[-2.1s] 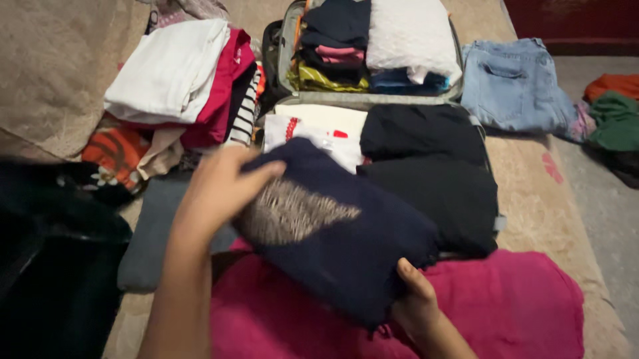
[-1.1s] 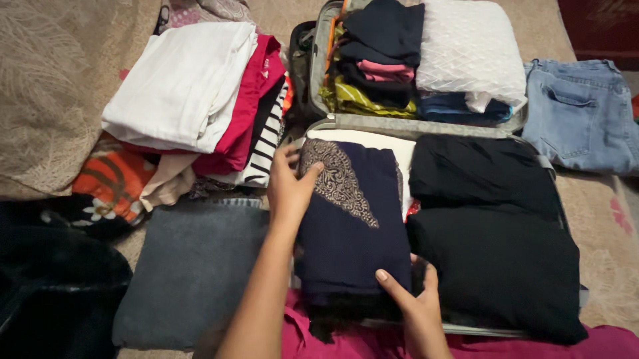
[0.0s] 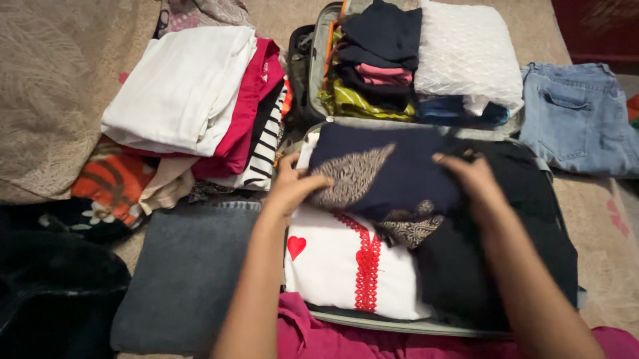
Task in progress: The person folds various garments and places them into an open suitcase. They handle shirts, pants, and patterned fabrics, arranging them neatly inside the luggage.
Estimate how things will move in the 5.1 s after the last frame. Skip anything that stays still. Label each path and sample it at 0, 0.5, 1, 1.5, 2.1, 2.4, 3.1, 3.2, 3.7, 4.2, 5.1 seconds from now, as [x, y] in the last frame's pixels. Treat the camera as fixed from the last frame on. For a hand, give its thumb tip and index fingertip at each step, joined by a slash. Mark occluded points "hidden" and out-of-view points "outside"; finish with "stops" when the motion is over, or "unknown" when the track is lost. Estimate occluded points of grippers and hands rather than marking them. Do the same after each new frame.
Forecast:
navy shawl with gold paisley print: [384, 177] [396, 151] [369, 172] [361, 176] [356, 180] [357, 185] [371, 184] [369, 181] [373, 181] [366, 174] [366, 174]
bundle of dark navy and pink tops: [381, 45] [381, 45] [381, 45] [381, 45] [381, 45] [381, 45] [381, 45] [381, 45] [381, 45] [381, 45] [374, 56]
left hand: [330, 177]/[301, 151] [317, 149]/[290, 121] [311, 160]/[296, 148] [341, 172]/[344, 144] [363, 181]/[331, 142] [366, 176]/[319, 141] [347, 177]/[318, 145] [345, 178]/[316, 147] [366, 176]/[338, 138] [375, 184]/[357, 145] [376, 184]/[363, 150]
right hand: [435, 154]/[445, 151] [439, 119]/[480, 77] [403, 166]/[441, 138] [358, 159]/[368, 130] [362, 160]/[370, 145] [370, 158]/[379, 148] [386, 162]/[394, 156] [389, 158]/[395, 152] [398, 159]/[411, 145] [343, 89]/[365, 39] [360, 108]/[373, 56]

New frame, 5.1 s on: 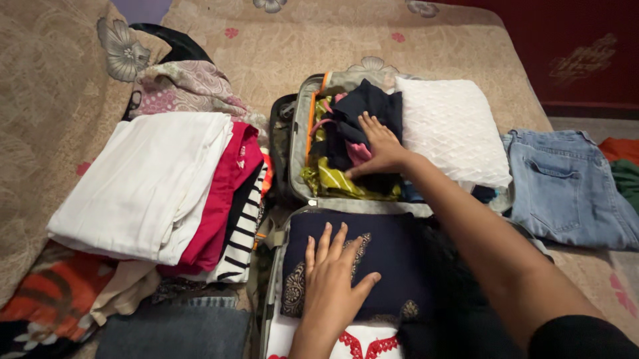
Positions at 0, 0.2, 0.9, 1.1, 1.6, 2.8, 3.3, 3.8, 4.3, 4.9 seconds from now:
bundle of dark navy and pink tops: [364, 122] [362, 114] [371, 118] [373, 120] [369, 123] [399, 88] outside outside [377, 358] [377, 358]
white textured garment: [449, 132] [449, 132] [449, 132] [449, 132] [449, 132] [449, 132] [449, 132] [449, 132] [440, 132] [434, 114]
left hand: [377, 276]/[360, 236] [377, 276]/[360, 237] [378, 278]/[361, 235] [380, 278]/[363, 236] [380, 282]/[363, 238] [382, 271]/[364, 241] [322, 345]/[306, 343] [320, 350]/[302, 311] [389, 303]/[374, 248] [387, 309]/[370, 252]
right hand: [353, 173]/[362, 118] [353, 150]/[363, 112] [382, 113]/[362, 125] [372, 128]/[370, 119] [371, 159]/[373, 116] [430, 66]/[412, 67] outside outside [403, 151]/[433, 98] [446, 130]/[446, 125]

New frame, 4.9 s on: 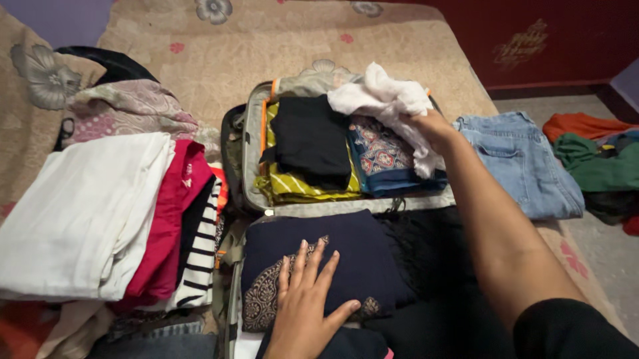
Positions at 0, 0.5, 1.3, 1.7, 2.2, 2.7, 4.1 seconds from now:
white textured garment: [387, 105] [451, 70] [429, 334] [421, 338] [443, 330] [375, 303] outside
left hand: [357, 304]/[335, 250] [360, 303]/[337, 254] [323, 275]/[350, 265] [348, 298]/[291, 249] outside/[372, 290] [295, 269]/[319, 255] outside/[404, 335]
right hand: [401, 119]/[400, 114] [478, 60]/[480, 50] [440, 274]/[458, 234] [447, 288]/[452, 265] [489, 292]/[472, 251] [421, 299]/[399, 292] outside/[556, 326]

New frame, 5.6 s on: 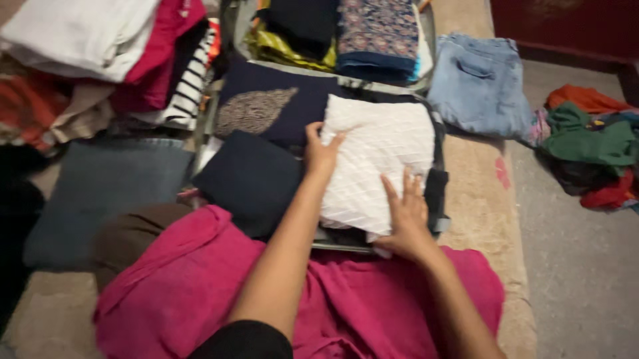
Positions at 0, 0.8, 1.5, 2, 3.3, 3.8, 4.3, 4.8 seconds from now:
bundle of dark navy and pink tops: [250, 182] [265, 197] [275, 201] stops
stack of black and yellow-green garments: [298, 28] [298, 28] [298, 28] [304, 25] [303, 21] [306, 18] [311, 32] [310, 39]
left hand: [342, 137]/[322, 128] [307, 145]/[306, 138] [304, 129]/[290, 98] [298, 125]/[283, 93] stops
right hand: [377, 244]/[386, 177] [374, 235]/[383, 166] [331, 93]/[346, 80] [306, 47]/[302, 19] [271, 57]/[261, 35] [250, 40]/[256, 31] [320, 28]/[346, 19] [322, 27]/[342, 37]

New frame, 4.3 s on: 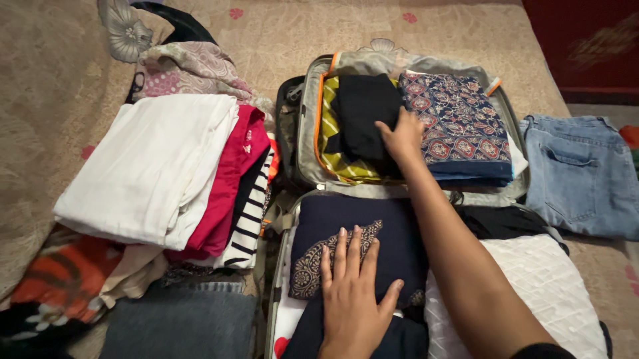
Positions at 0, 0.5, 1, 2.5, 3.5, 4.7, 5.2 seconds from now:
stack of blue floral print fabrics: [456, 128] [456, 128] [456, 128] [456, 128] [426, 135] [420, 129] [418, 137]
stack of black and yellow-green garments: [365, 125] [359, 126] [359, 127] [350, 126] stops
left hand: [397, 282]/[371, 239] [394, 280]/[367, 238] [401, 292]/[369, 238] [403, 291]/[371, 240] [388, 135]/[378, 119] [368, 120]/[340, 94] [354, 122]/[314, 98]
right hand: [376, 120]/[403, 105] [373, 114]/[392, 116] [369, 127]/[384, 134] [365, 130]/[374, 148] [447, 131]/[470, 130] [448, 111]/[435, 119] [453, 115]/[437, 129]

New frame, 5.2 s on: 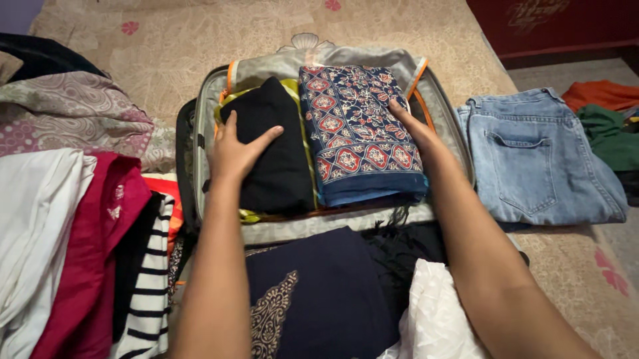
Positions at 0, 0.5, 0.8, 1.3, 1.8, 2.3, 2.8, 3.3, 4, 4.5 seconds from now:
stack of blue floral print fabrics: [361, 135] [351, 133] [374, 124] [540, 136] [556, 278] outside outside [330, 321] stops
stack of black and yellow-green garments: [268, 148] [259, 148] [263, 147] [277, 147] [242, 182] [242, 182] [242, 182] [272, 141] [272, 142] [322, 128]
left hand: [278, 135]/[228, 113] [267, 136]/[221, 115] [247, 126]/[231, 123] [253, 133]/[226, 139] [215, 229]/[274, 219] outside [298, 300]/[288, 246] [250, 286]/[277, 259] stops
right hand: [394, 105]/[382, 120] [391, 114]/[376, 127] [418, 116]/[407, 110] [522, 116]/[503, 111] [493, 228]/[465, 214] outside/[419, 325] outside [300, 113]/[298, 133] [298, 139]/[294, 150] [342, 128]/[327, 130]

